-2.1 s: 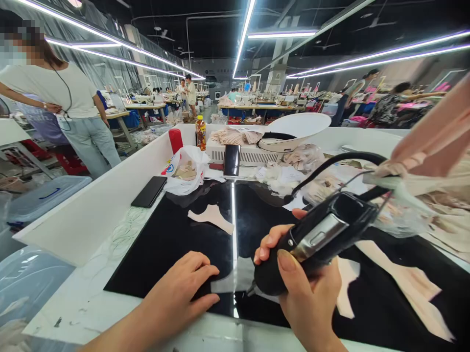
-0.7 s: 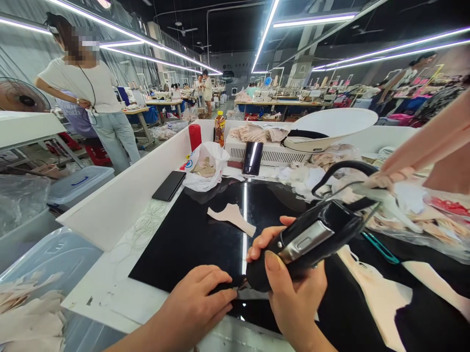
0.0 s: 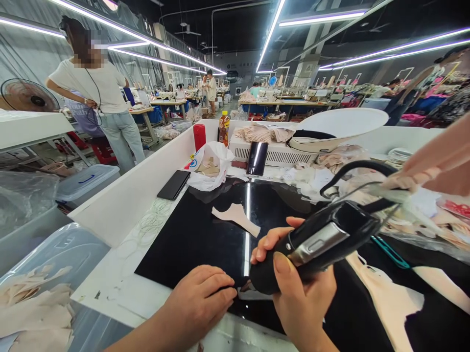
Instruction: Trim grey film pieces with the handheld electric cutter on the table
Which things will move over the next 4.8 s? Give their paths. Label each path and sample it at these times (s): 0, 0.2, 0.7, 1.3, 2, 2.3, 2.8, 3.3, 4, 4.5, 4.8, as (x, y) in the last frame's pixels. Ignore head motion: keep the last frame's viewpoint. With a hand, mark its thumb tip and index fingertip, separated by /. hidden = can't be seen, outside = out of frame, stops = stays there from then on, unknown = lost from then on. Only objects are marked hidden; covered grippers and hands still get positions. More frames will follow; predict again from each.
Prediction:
black handheld electric cutter: (314, 245) (314, 249) (345, 236) (364, 228) (351, 230) (353, 232) (361, 247) (363, 263) (391, 248) (385, 244) (377, 247)
translucent grey film piece: (248, 292) (245, 294) (263, 288) (275, 286) (272, 287) (271, 287) (269, 288) (261, 290) (274, 280) (262, 275) (265, 281)
left hand: (231, 298)/(239, 295) (231, 293)/(239, 290) (235, 292)/(245, 291) (258, 300)/(281, 270) (265, 328)/(282, 265) (267, 339)/(282, 266) (266, 337)/(283, 264) (264, 333)/(287, 270) (259, 308)/(260, 291) (239, 244)/(244, 253) (274, 328)/(277, 275)
right hand: (271, 248)/(289, 226) (273, 254)/(291, 231) (293, 243)/(313, 220) (306, 224)/(342, 205) (301, 228)/(327, 210) (303, 230)/(326, 213) (306, 246)/(327, 223) (307, 261)/(322, 232) (329, 242)/(354, 222) (326, 235)/(356, 221) (320, 238)/(350, 224)

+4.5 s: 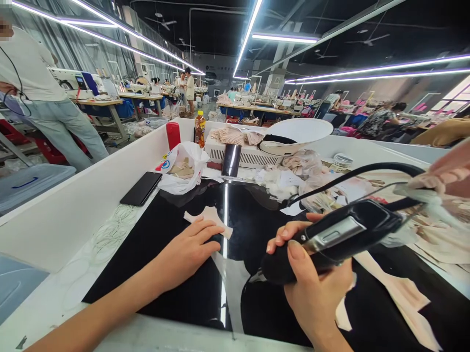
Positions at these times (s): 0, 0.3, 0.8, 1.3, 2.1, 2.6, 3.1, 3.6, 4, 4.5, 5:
black handheld electric cutter: (330, 241) (325, 244) (328, 245) (329, 243) (323, 255) (336, 272) (345, 280) (370, 256) (345, 250) (330, 248) (330, 243)
translucent grey film piece: (234, 279) (237, 284) (236, 287) (235, 286) (236, 287) (236, 286) (236, 281) (245, 270) stops
left hand: (211, 249)/(217, 258) (244, 332)/(248, 277) (241, 346)/(248, 275) (241, 341)/(247, 273) (238, 341)/(247, 272) (241, 339)/(249, 280) (241, 330)/(249, 277) (233, 280)/(238, 285) (235, 288)/(243, 291) (235, 288)/(244, 290) (234, 290)/(245, 288)
right hand: (286, 236)/(309, 221) (282, 239)/(305, 224) (281, 240)/(305, 224) (280, 240)/(305, 224) (279, 250)/(299, 232) (285, 269)/(304, 245) (289, 275)/(308, 249) (312, 245)/(342, 232) (293, 243)/(320, 229) (280, 244)/(306, 228) (283, 239)/(308, 223)

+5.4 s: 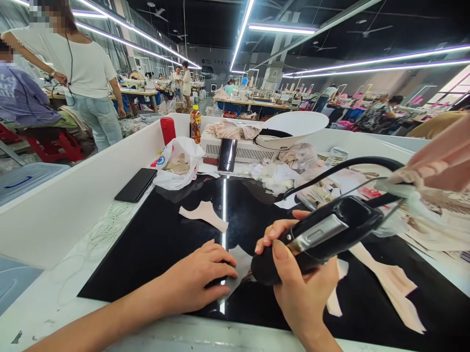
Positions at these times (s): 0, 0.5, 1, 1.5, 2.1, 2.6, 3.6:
black handheld electric cutter: (317, 239) (321, 241) (317, 240) (312, 248) (306, 255) (347, 242) (355, 245)
left hand: (228, 291)/(241, 282) (227, 294)/(241, 282) (227, 296)/(242, 282) (228, 296)/(241, 284) (227, 314)/(242, 286) (238, 319)/(251, 287) (235, 314)/(249, 289)
right hand: (272, 237)/(297, 218) (272, 236)/(296, 217) (269, 237)/(295, 219) (264, 245)/(288, 225) (261, 251)/(285, 229) (294, 234)/(324, 219) (304, 237)/(334, 225)

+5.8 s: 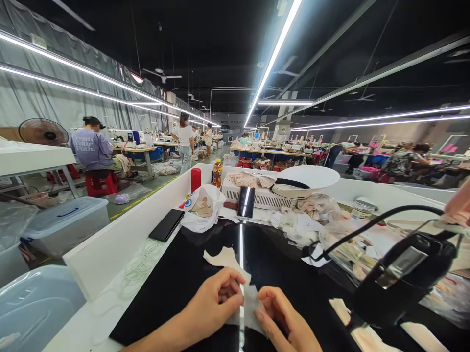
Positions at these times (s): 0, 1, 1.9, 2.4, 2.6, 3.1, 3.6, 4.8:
translucent grey film piece: (248, 306) (228, 260) hidden hidden hidden hidden hidden hidden
left hand: (244, 302)/(244, 289) (224, 252)/(224, 260) (236, 270)/(240, 277) unknown
right hand: (257, 309)/(255, 308) (234, 259)/(232, 265) (260, 348)/outside outside outside outside outside outside

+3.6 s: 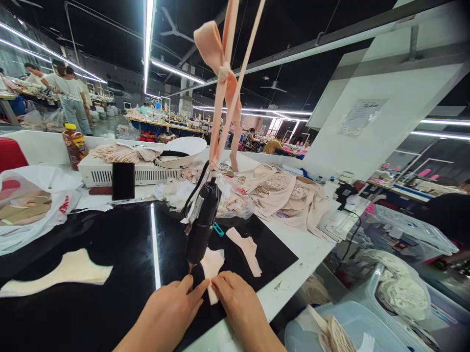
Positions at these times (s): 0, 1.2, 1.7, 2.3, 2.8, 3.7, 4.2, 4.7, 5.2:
translucent grey film piece: hidden hidden hidden (218, 281) (219, 229) (201, 323) (180, 348) (156, 345) (154, 351)
left hand: (190, 293)/(206, 279) (188, 299)/(205, 290) (186, 305)/(210, 286) (194, 302)/(208, 290) (194, 302)/(204, 295) (196, 286)/(199, 316) (182, 322)/(177, 330) (163, 323)/(157, 334) (160, 324)/(156, 333)
right hand: (219, 284)/(213, 286) (221, 284)/(215, 290) (220, 281)/(216, 292) (221, 277)/(219, 286) (238, 217)/(237, 222) (228, 309)/(216, 315) (190, 327)/(189, 304) (174, 335)/(177, 337) (173, 342)/(174, 342)

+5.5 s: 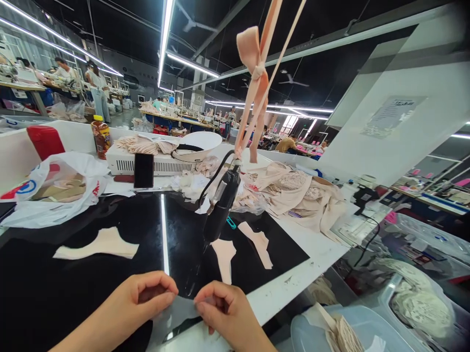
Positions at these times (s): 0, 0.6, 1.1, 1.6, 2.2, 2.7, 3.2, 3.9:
translucent grey film piece: (177, 314) (168, 312) (163, 306) (159, 304) (167, 317) (165, 329) (161, 296) (170, 285)
left hand: (182, 294)/(174, 302) (165, 295)/(162, 296) (158, 288)/(156, 291) (150, 286)/(152, 288) (163, 306)/(163, 310) (153, 321)/(152, 332) (154, 289)/(161, 289) (152, 297)/(164, 283)
right hand: (195, 306)/(195, 309) (196, 296)/(197, 302) (197, 294)/(195, 305) (197, 296)/(195, 309) (201, 298)/(193, 295) (173, 313)/(178, 310) (180, 283)/(172, 289) (238, 261)/(234, 261)

